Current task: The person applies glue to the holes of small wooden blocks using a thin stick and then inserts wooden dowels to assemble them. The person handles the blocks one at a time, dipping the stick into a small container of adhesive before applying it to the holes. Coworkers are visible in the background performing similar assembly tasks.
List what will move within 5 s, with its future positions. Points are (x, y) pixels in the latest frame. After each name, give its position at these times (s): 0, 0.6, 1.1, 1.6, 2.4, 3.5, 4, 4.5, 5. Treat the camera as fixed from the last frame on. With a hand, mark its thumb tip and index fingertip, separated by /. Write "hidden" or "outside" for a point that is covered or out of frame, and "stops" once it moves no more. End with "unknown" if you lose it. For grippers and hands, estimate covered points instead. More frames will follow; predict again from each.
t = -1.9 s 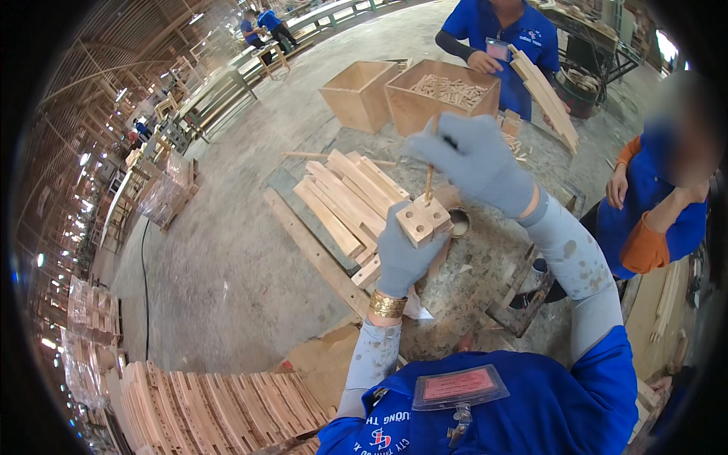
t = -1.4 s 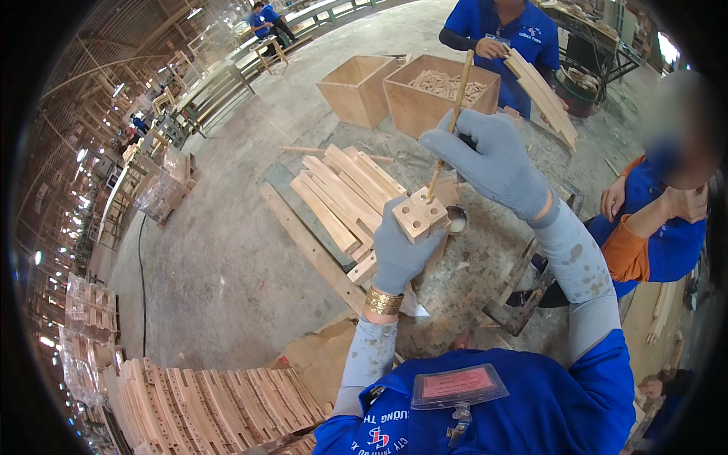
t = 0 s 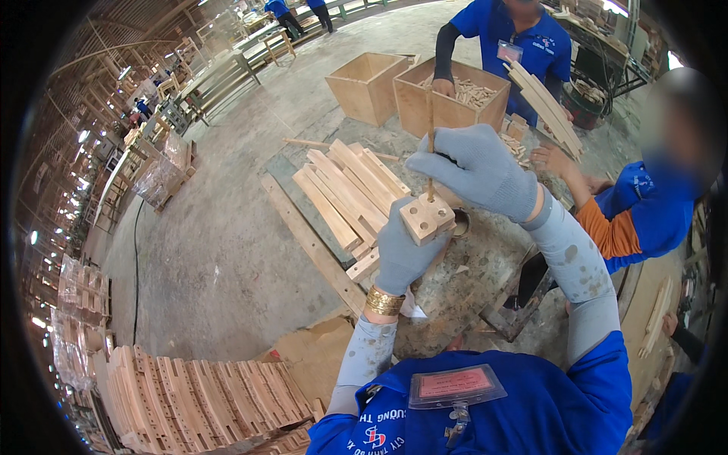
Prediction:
thin wooden glue stick: (430, 142) (477, 126) (508, 167) (519, 166) (459, 213) (412, 153) (427, 140) (415, 171) (407, 169)
pair of drilled wooden blocks: (428, 221) (427, 219) (428, 219) (428, 218) (409, 228) (421, 223) (421, 223) (418, 226) (417, 229)
left hand: (452, 229)/(419, 202) (451, 228)/(420, 201) (452, 228)/(419, 201) (450, 228)/(419, 201) (437, 240)/(403, 212) (447, 231)/(411, 206) (446, 231)/(412, 206) (446, 230)/(412, 204) (447, 235)/(408, 200)
right hand: (419, 165)/(442, 162) (454, 141)/(458, 142) (503, 153)/(495, 163) (517, 151)/(507, 163) (455, 214)/(461, 219) (393, 183)/(413, 179) (404, 166)/(424, 171) (406, 204)/(429, 195) (406, 201)/(423, 194)

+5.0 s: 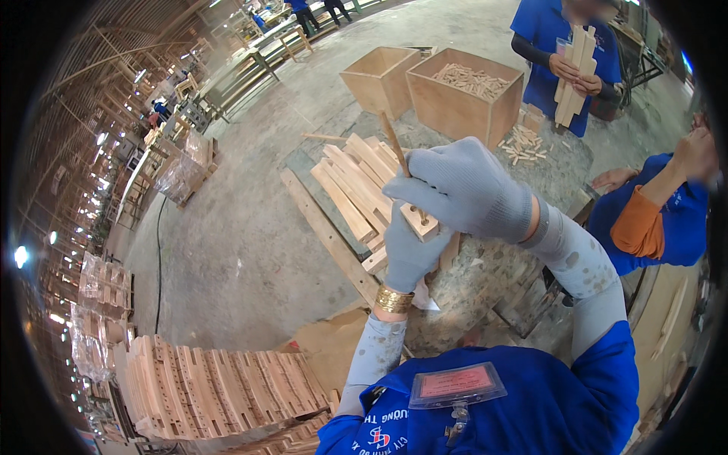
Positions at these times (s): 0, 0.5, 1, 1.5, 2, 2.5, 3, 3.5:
thin wooden glue stick: (403, 163) (478, 180) (471, 203) (506, 135) (422, 166) (445, 180) (458, 236) (462, 246)
pair of drilled wooden blocks: (424, 222) (426, 219) (416, 225) (420, 218) (424, 219) (427, 214) (422, 220) (430, 206)
left hand: (454, 228)/(416, 193) (451, 230)/(418, 204) (445, 236)/(410, 210) (447, 228)/(414, 204) (450, 227)/(415, 200) (452, 225)/(418, 199) (449, 232)/(412, 208) (443, 285)/(440, 245)
right hand: (401, 194)/(421, 187) (471, 175)/(483, 183) (465, 207)/(474, 211) (502, 127)/(496, 140) (409, 199)/(412, 191) (437, 189)/(430, 176) (426, 272)/(458, 222) (432, 253)/(464, 205)

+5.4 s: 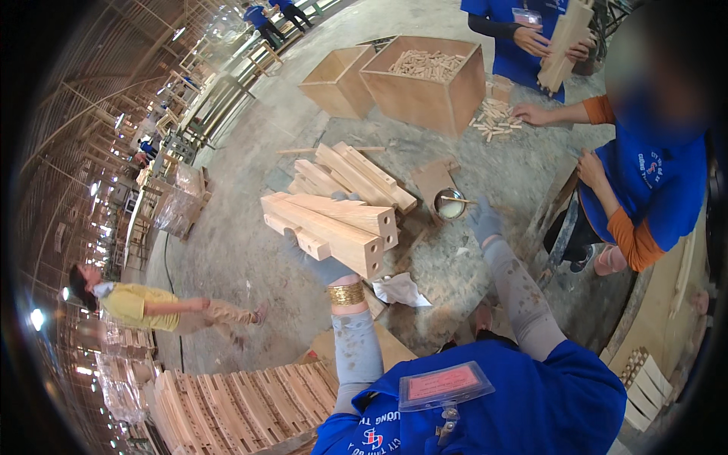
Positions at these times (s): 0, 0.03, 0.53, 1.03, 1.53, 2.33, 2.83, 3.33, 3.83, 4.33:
thin wooden glue stick: (464, 201) (463, 200) (463, 173) (472, 163) (452, 171) (462, 193) (457, 210) (473, 202) (443, 223) (454, 230)
left hand: (285, 235)/(304, 199) (287, 233)/(305, 199) (291, 220)/(311, 188) (288, 220)/(302, 187) (289, 220)/(301, 190) (281, 224)/(294, 191) (280, 227)/(296, 194) (279, 224)/(294, 190) stops
right hand: (480, 197)/(475, 199) (480, 197)/(475, 199) (487, 170)/(479, 175) (446, 159)/(445, 161) (417, 187)/(413, 177) (431, 203)/(432, 200) (421, 221)/(424, 215) (447, 203)/(443, 201) (400, 240)/(398, 234) (412, 243)/(410, 235)

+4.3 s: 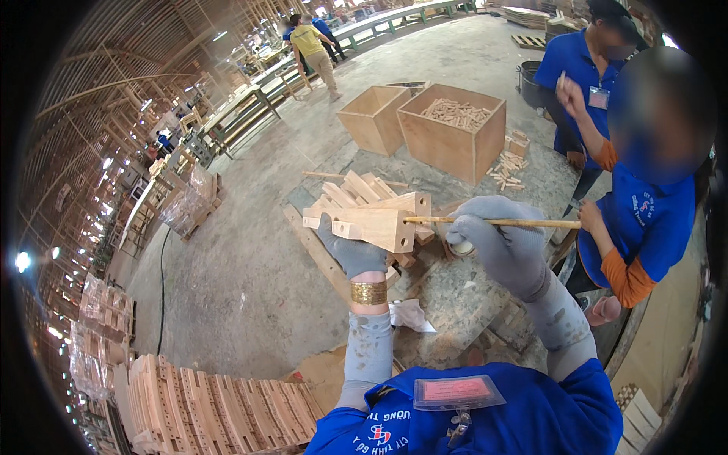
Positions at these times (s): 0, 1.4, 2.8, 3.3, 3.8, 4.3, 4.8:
thin wooden glue stick: (493, 222) (490, 226) (540, 225) (583, 235) (595, 253) (455, 216) (433, 216)
pair of drilled wooden blocks: (372, 223) (424, 190) (486, 160) (500, 181) (513, 201) (588, 214) (588, 214)
drilled wooden block: hidden hidden hidden hidden (383, 212) (370, 201) (372, 206)
left hand: (321, 217)/(337, 193) (328, 215)/(338, 196) (373, 180)/(389, 168) (488, 199)/(486, 200) (533, 233)/(509, 207) (414, 241)/(419, 226) (413, 235)/(415, 222)
right hand: (460, 231)/(459, 224) (494, 221)/(486, 228) (526, 220)/(523, 217) (590, 232)/(584, 228) (598, 253)/(592, 247) (449, 242)/(452, 222) (424, 242)/(426, 217)

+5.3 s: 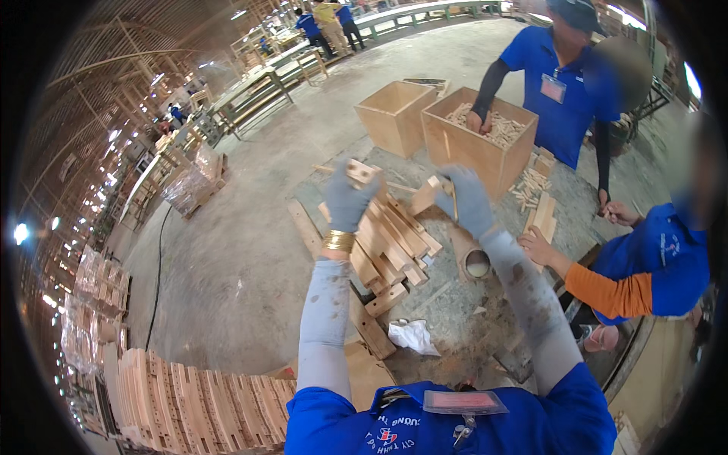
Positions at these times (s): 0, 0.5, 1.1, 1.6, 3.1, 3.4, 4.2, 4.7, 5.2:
thin wooden glue stick: (454, 202) (449, 189) (458, 229) (457, 248) (493, 267) (503, 260) (485, 203) (480, 204) (512, 189)
drilled wooden block: (366, 188) (396, 264) (430, 273) (421, 271) (415, 282) (417, 280) (466, 268) (466, 267) (460, 265)
drilled wooden block: (428, 197) (447, 250) (442, 245) (427, 257) (410, 263) (411, 262) (452, 256) (453, 254) (448, 251)
left hand: (377, 176)/(358, 166) (397, 250)/(382, 225) (435, 287)/(424, 266) (430, 286)/(399, 249) (449, 289)/(407, 257) (453, 287)/(411, 257) (483, 278)/(447, 249) (486, 276)/(450, 251) (480, 274)/(444, 247)
right hand: (441, 192)/(441, 172) (436, 207)/(438, 183) (434, 250)/(442, 230) (445, 259)/(439, 247) (501, 268)/(497, 267) (510, 254)/(507, 259) (462, 217)/(491, 220) (461, 220)/(488, 221) (483, 197)/(505, 207)

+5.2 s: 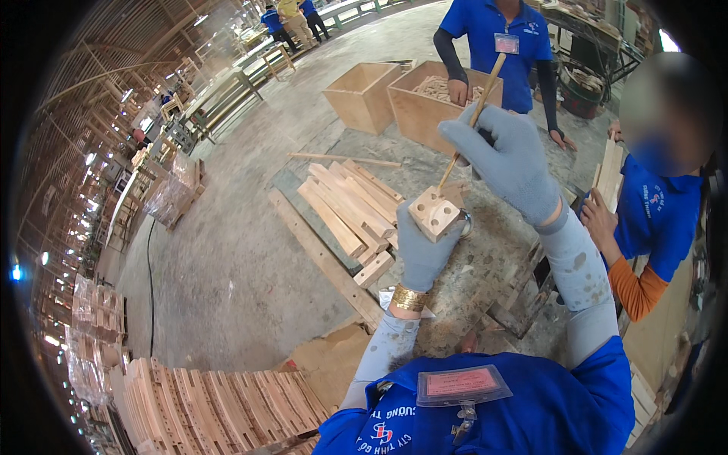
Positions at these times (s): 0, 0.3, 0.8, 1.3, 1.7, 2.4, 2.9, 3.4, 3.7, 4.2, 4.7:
thin wooden glue stick: (471, 125) (433, 154) (423, 155) (443, 141) (435, 140) (455, 153) (465, 152) (465, 207) (464, 205) (501, 155) (475, 143)
drilled wooden block: (441, 221) (443, 222) (441, 225) (442, 224) (442, 224) (439, 222) (435, 221) (422, 225) (426, 227) (426, 223) (442, 219)
drilled wooden block: (427, 206) (428, 208) (427, 211) (427, 209) (428, 209) (424, 207) (420, 204) (408, 209) (412, 211) (412, 207) (428, 203)
left hand: (460, 224)/(422, 201) (466, 224)/(426, 204) (464, 227)/(424, 205) (462, 230)/(423, 204) (464, 228)/(422, 203) (461, 226)/(422, 205) (457, 224)/(418, 201) (451, 226)/(407, 205) (453, 229)/(409, 206) (453, 225)/(411, 204) (463, 222)/(425, 200)
right hand: (445, 133)/(469, 145) (416, 168)/(440, 166) (407, 178)/(428, 176) (426, 158)/(449, 161) (429, 166)/(428, 159) (443, 176)/(448, 167) (454, 162)/(460, 162) (459, 208)/(467, 211) (457, 210)/(465, 213) (501, 145)/(496, 159) (452, 153)/(466, 159)

